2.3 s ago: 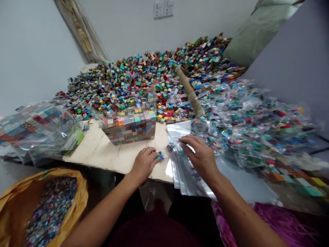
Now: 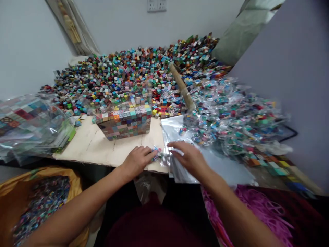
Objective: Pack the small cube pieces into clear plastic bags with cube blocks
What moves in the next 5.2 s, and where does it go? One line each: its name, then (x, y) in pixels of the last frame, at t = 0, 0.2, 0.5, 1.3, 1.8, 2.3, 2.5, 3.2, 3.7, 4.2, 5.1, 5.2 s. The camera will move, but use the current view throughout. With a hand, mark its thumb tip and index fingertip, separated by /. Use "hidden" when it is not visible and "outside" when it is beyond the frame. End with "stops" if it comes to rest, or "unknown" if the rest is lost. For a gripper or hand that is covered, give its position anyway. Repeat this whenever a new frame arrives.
bunch of small bagged cube pieces: (158, 154) (158, 154) (160, 150) (160, 152) (158, 153) (156, 155) (155, 155) (153, 151) (151, 154) (152, 152) (149, 145) (148, 145)
left hand: (152, 160)/(157, 152) (151, 159)/(158, 153) (151, 159)/(159, 153) (155, 163)/(160, 155) (157, 165)/(159, 156) (150, 160)/(155, 150) (150, 159)/(154, 148) (149, 159)/(152, 148) (146, 157)/(151, 147) (151, 157)/(151, 147) (149, 149)/(149, 142) (148, 148)/(148, 143)
right hand: (171, 150)/(167, 146) (183, 145)/(178, 140) (166, 150)/(161, 148) (193, 148)/(189, 144) (165, 150)/(159, 149) (160, 158)/(156, 149) (159, 159)/(154, 149) (158, 157)/(149, 151) (157, 156)/(149, 145) (156, 154)/(151, 149) (152, 152)/(149, 141) (151, 150)/(148, 142)

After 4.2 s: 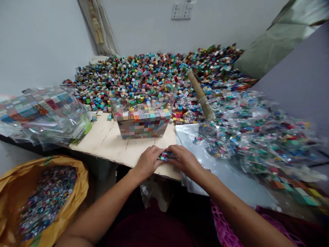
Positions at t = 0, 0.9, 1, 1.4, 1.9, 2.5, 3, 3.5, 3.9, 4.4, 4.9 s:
bunch of small bagged cube pieces: (166, 156) (163, 148) (163, 148) (163, 149) (171, 142) (184, 63) (131, 83) (128, 101) (121, 111) (123, 110) (124, 110)
left hand: (165, 161)/(166, 151) (164, 152)/(165, 146) (163, 152)/(163, 146) (160, 152)/(162, 148) (159, 150)/(160, 134) (123, 104)/(121, 105) (119, 109)/(117, 110) (118, 107)/(117, 103) (127, 121)/(123, 107) (127, 111)/(127, 101) (132, 117)/(126, 103)
right hand: (170, 159)/(165, 153) (167, 156)/(163, 145) (165, 154)/(163, 145) (164, 153)/(161, 145) (170, 144)/(168, 141) (183, 67)/(182, 69) (131, 81)/(134, 79) (130, 105)/(125, 103) (126, 112)/(121, 109) (132, 109)/(124, 108) (137, 108)/(130, 110)

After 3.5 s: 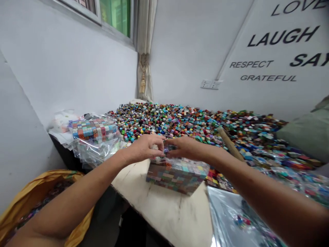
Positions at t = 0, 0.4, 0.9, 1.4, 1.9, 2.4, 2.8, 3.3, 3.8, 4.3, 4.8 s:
bunch of small bagged cube pieces: (167, 149) (158, 155) (161, 155) (161, 155) (159, 155) (161, 155) (158, 156) (158, 156) (168, 158) (169, 160) (170, 160)
left hand: (163, 156)/(163, 152) (164, 169)/(159, 151) (166, 159)/(165, 148) (169, 166)/(164, 150) (169, 166)/(164, 150) (170, 165)/(164, 154) (171, 164)/(163, 154) (172, 165)/(164, 153) (172, 163)/(166, 152) stops
right hand: (169, 154)/(163, 149) (163, 158)/(157, 152) (170, 157)/(161, 153) (173, 158)/(166, 157) (169, 158)/(162, 156) (167, 156)/(161, 152) (165, 158)/(158, 155) (166, 159)/(157, 159) (184, 156)/(181, 156) outside outside

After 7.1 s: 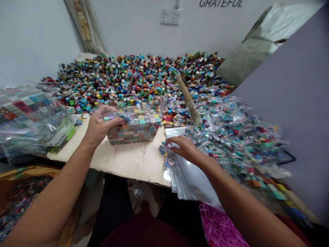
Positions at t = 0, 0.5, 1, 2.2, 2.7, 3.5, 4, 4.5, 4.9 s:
right hand: (173, 148)/(167, 145) (172, 150)/(166, 146) (175, 153)/(169, 152) (174, 145)/(178, 143) (206, 204)/(208, 196) (173, 159)/(168, 139) (175, 145)/(171, 132) (188, 144)/(182, 142) (194, 141)/(187, 138)

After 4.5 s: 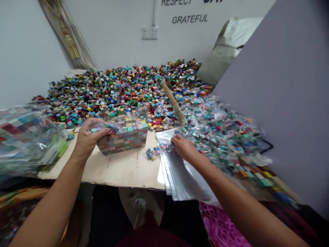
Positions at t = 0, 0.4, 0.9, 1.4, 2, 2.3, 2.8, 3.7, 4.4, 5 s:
bunch of small bagged cube pieces: (154, 152) (154, 152) (155, 151) (156, 151) (156, 151) (152, 151) (151, 154) (145, 152) (141, 153) (139, 154)
right hand: (177, 146)/(171, 145) (181, 143)/(174, 140) (171, 145)/(165, 143) (181, 138)/(179, 132) (182, 149)/(178, 143) (162, 143)/(156, 142) (152, 155)/(152, 154) (149, 152)/(144, 149) (144, 154)/(140, 150) (133, 160)/(136, 149)

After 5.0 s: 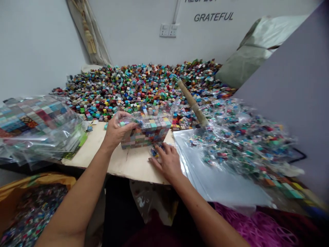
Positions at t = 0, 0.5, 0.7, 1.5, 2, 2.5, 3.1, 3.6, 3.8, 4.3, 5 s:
bunch of small bagged cube pieces: (156, 151) (156, 151) (156, 150) (159, 151) (161, 153) (165, 96) (148, 110) (150, 116) stops
left hand: (137, 124)/(130, 118) (137, 124)/(130, 118) (137, 124)/(131, 118) (135, 123)/(130, 119) (136, 124)/(129, 119) (135, 125)/(129, 115) (135, 125)/(130, 115) (136, 124)/(131, 117) (136, 124)/(131, 117) (137, 124)/(131, 117) (134, 111)/(134, 117)
right hand: (153, 156)/(155, 145) (153, 155)/(155, 147) (154, 153)/(155, 149) (160, 155)/(157, 149) (162, 157)/(159, 151) (167, 94)/(162, 88) (148, 113)/(143, 110) (150, 118)/(145, 113) (151, 114)/(148, 115) (156, 119)/(150, 118) (154, 115)/(152, 117)

